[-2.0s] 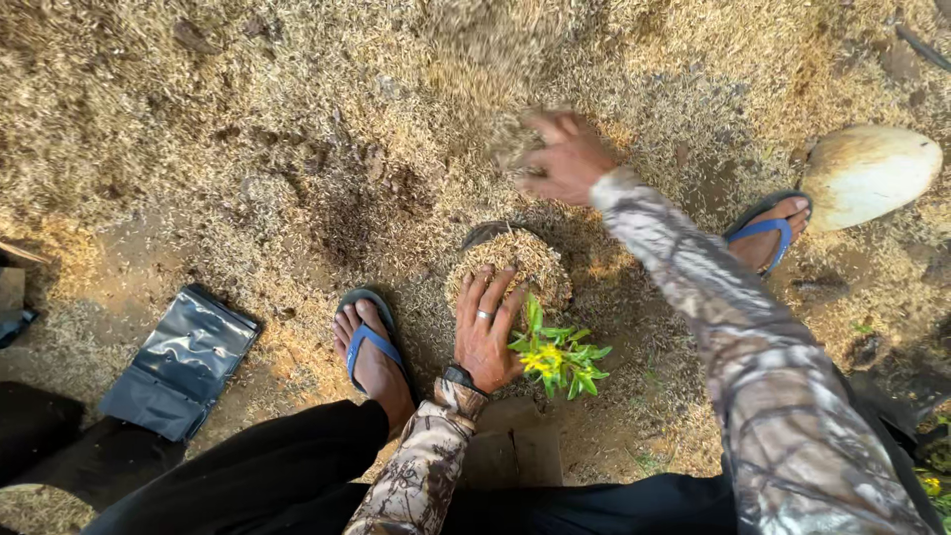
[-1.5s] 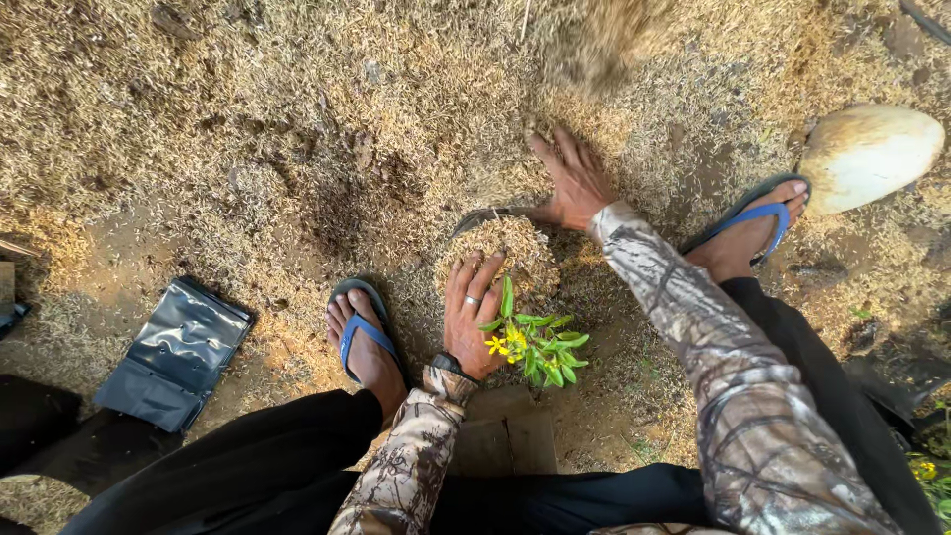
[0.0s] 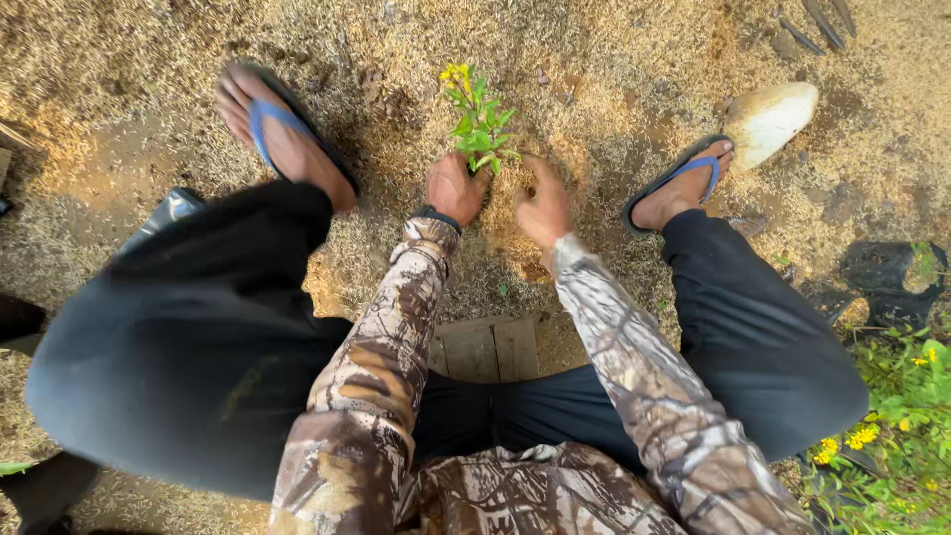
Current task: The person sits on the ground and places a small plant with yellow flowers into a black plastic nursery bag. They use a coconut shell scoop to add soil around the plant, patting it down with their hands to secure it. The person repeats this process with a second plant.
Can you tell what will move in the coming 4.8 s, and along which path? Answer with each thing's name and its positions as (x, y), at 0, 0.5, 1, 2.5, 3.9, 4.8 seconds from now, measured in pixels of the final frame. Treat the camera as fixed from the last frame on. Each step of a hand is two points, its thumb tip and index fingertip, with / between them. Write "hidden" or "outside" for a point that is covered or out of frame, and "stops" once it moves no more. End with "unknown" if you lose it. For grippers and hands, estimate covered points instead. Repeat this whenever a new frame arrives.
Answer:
filled black nursery bag with yellow-flowered plant: (487, 166) (481, 178) (480, 179) (472, 190) (452, 181) (450, 175)
left hand: (481, 169)/(481, 160) (456, 209)/(433, 211) (458, 219)/(458, 220) (466, 246)/(473, 240) (450, 241)/(459, 232) (421, 195)/(413, 172)
right hand: (524, 192)/(531, 158) (501, 274)/(503, 223) (482, 250)/(485, 224) (515, 253)/(510, 244) (498, 242)/(483, 227) (507, 193)/(478, 171)

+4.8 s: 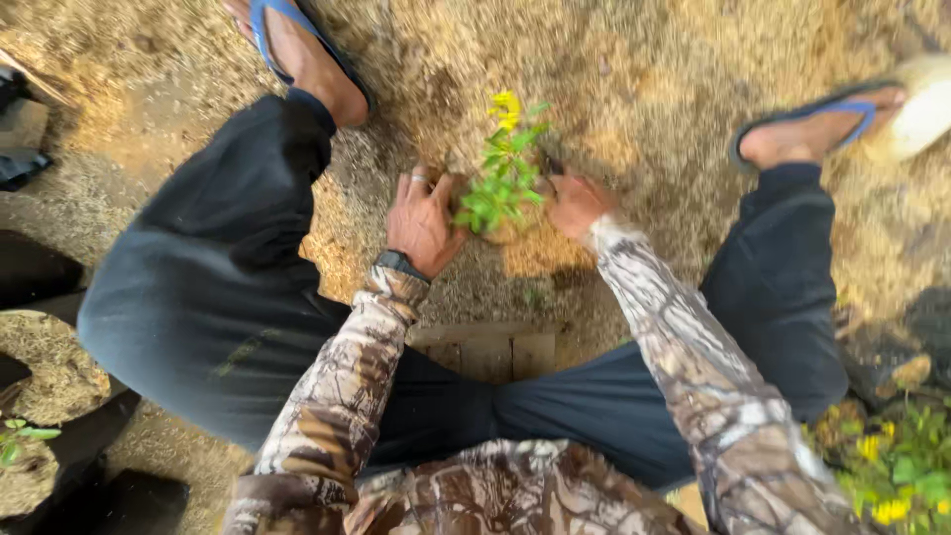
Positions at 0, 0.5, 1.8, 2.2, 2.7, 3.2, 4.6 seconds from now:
left hand: (464, 205)/(458, 178) (460, 176)/(454, 146) (461, 203)/(451, 211) (445, 177)/(426, 199) (433, 189)/(424, 200) (485, 212)/(458, 162) (459, 160)/(450, 146)
right hand: (557, 203)/(528, 176) (525, 150)/(540, 167) (552, 209)/(553, 190) (553, 231)/(559, 220) (556, 227)/(555, 209) (542, 217)/(549, 198) (518, 158)/(509, 153)

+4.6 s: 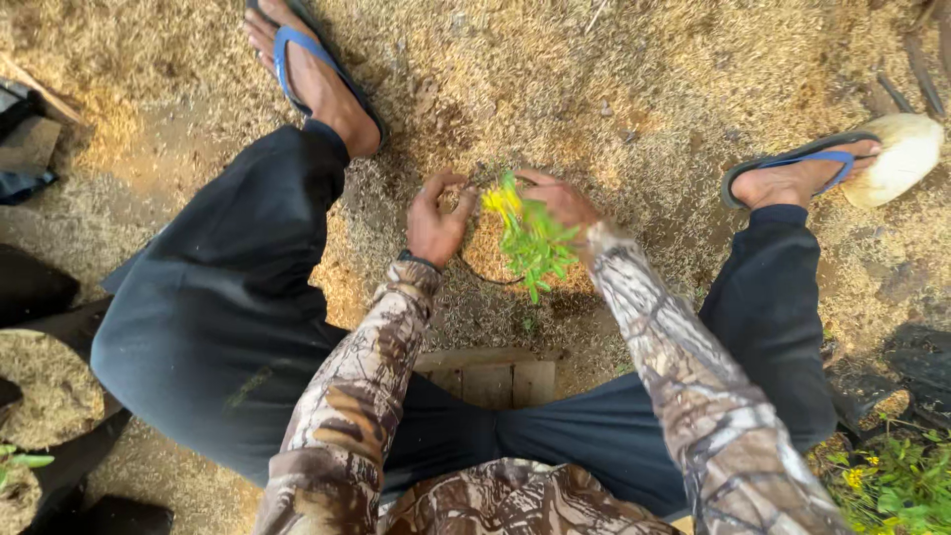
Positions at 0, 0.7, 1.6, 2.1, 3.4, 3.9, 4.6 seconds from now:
left hand: (469, 193)/(460, 180) (440, 218)/(435, 219) (464, 219)/(431, 214) (473, 229)/(440, 218) (467, 237)/(476, 232) (525, 260)/(502, 219) (472, 192)/(472, 179)
right hand: (527, 194)/(517, 187) (548, 249)/(548, 245) (568, 100)/(606, 58) (538, 167)/(547, 156) (550, 223)/(558, 200) (551, 225)/(549, 206) (570, 245)/(587, 212)

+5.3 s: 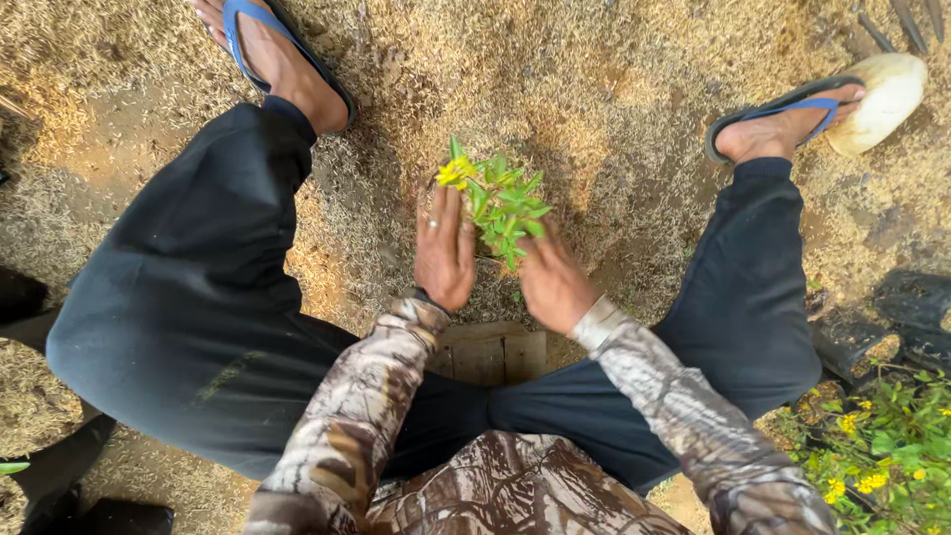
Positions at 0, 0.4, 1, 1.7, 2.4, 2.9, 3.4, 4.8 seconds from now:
filled black nursery bag with yellow-flowered plant: (487, 201) (483, 195) (486, 196) (493, 194) (498, 206) (493, 202) (480, 205) (474, 2)
left hand: (468, 221)/(454, 185) (448, 268)/(460, 245) (454, 273)/(462, 258) (454, 231)/(446, 185) (422, 175)/(379, 170) (432, 214)/(421, 219) (422, 208)/(423, 221) (367, 56)/(373, 70)
right hand: (523, 260)/(511, 218) (522, 288)/(515, 250) (515, 266)/(524, 268) (545, 196)/(529, 190) (604, 145)/(615, 135) (541, 210)/(546, 213) (532, 218)/(536, 197) outside

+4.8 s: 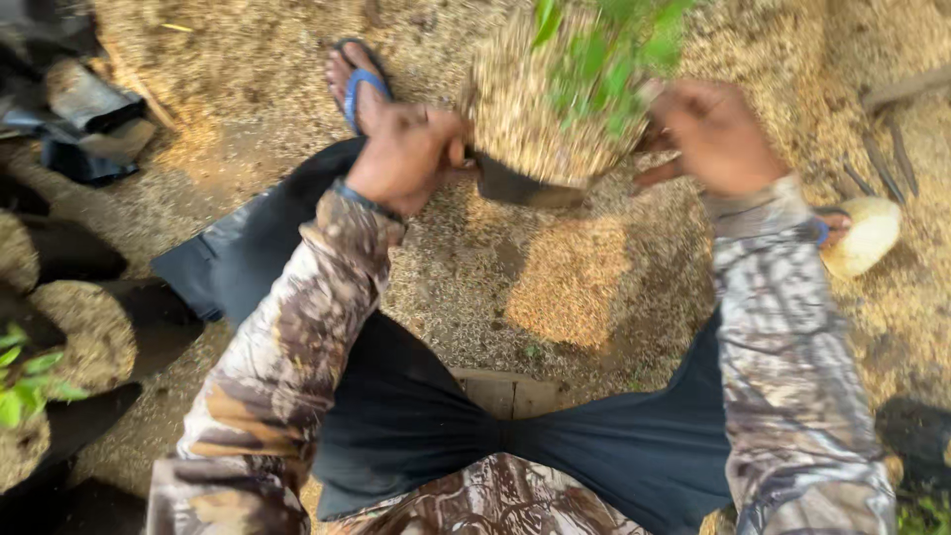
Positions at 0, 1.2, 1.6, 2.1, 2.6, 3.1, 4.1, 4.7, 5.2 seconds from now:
filled black nursery bag with yellow-flowered plant: (553, 101) (93, 501) (94, 480) (93, 489) stops
stack of folded black plastic bags: (196, 267) (196, 267) (196, 267) (232, 249) (245, 209) (197, 81) (197, 132) (278, 257) (203, 289)
single empty black plastic nursery bag: hidden hidden hidden hidden hidden hidden hidden (572, 8) (640, 102)
left hand: (459, 128)/(461, 138) (172, 513)/(175, 510) (165, 467)/(187, 449) (217, 284)/(226, 317) (236, 254)/(217, 259) (273, 165)/(251, 155) (297, 179)/(261, 180) (244, 265)/(210, 287) (555, 145)/(518, 60)
right hand: (656, 99)/(639, 109) (585, 218)/(585, 222) (585, 237)/(584, 248) (575, 263)/(572, 265) (547, 250)/(544, 257) (316, 93)/(332, 89) (258, 135)/(347, 146) (655, 36)/(655, 47) (714, 139)/(718, 142)

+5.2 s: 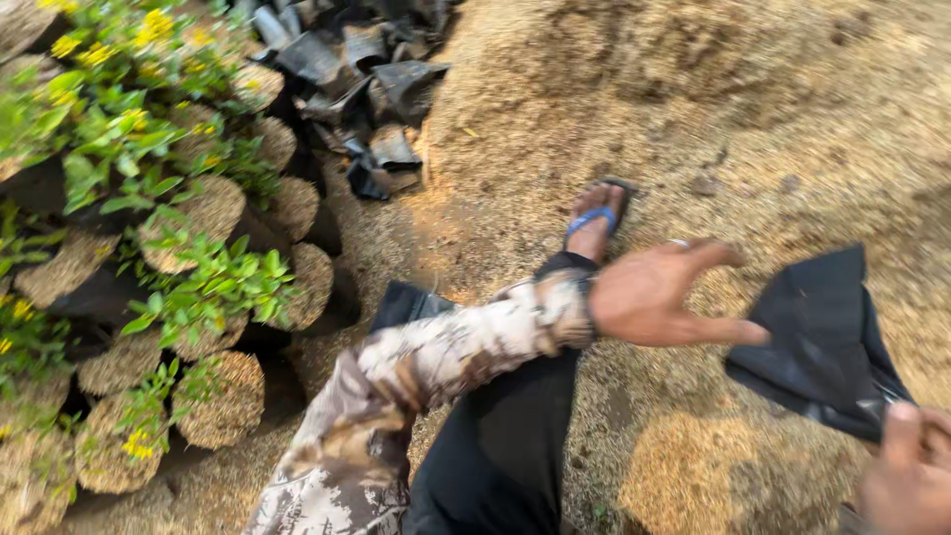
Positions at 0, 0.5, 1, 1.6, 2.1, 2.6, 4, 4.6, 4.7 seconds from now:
single empty black plastic nursery bag: (820, 342) (758, 357) (786, 384) (711, 397) (723, 429) (647, 421) (752, 394) (733, 476) (725, 484)
left hand: (733, 343)/(724, 265) (746, 352)/(721, 296) (694, 357)/(701, 351) (638, 374)/(649, 359) unknown
right hand: (899, 416)/(903, 422) (764, 425)/(777, 423) (803, 450)/(825, 434) (757, 451)/(785, 456) (801, 451)/(813, 448) (724, 423)/(735, 410) (779, 402)/(771, 396) (875, 506)/(857, 492) (808, 506)/(789, 492)

